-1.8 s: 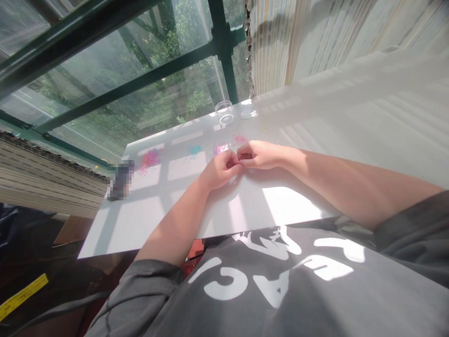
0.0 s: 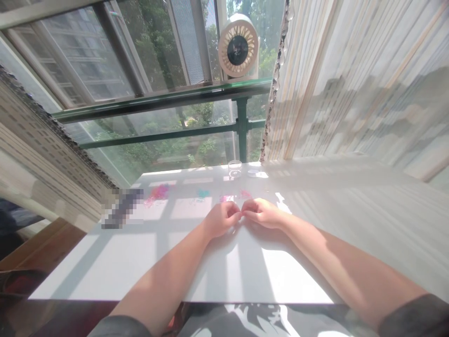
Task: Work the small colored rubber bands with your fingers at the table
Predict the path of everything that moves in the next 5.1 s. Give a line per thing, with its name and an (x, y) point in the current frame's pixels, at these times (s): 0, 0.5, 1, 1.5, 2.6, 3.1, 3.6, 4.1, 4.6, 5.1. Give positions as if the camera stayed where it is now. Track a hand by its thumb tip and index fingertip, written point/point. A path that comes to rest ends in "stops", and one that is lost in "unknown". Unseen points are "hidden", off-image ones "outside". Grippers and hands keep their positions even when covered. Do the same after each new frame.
left hand: (241, 215)/(239, 219) (239, 214)/(237, 218) (239, 216)/(237, 218) (223, 202)/(224, 204) (168, 192)/(175, 191) (139, 203)/(142, 203) (166, 210)/(167, 207) (175, 205)/(177, 207) (178, 203)/(181, 205) (185, 200)/(188, 202)
right hand: (246, 216)/(245, 219) (250, 211)/(247, 212) (246, 212)/(246, 214) (246, 211)/(245, 213) (255, 214)/(253, 217) stops

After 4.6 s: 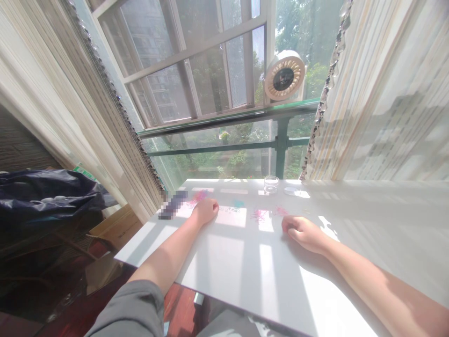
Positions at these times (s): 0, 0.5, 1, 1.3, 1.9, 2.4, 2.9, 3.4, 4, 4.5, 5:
left hand: (216, 208)/(218, 210) (222, 206)/(224, 208) (230, 211)/(230, 213) (230, 207)/(231, 210) (237, 209)/(237, 210) (261, 215)/(261, 216) (255, 213)/(252, 217) (262, 226)/(251, 228) stops

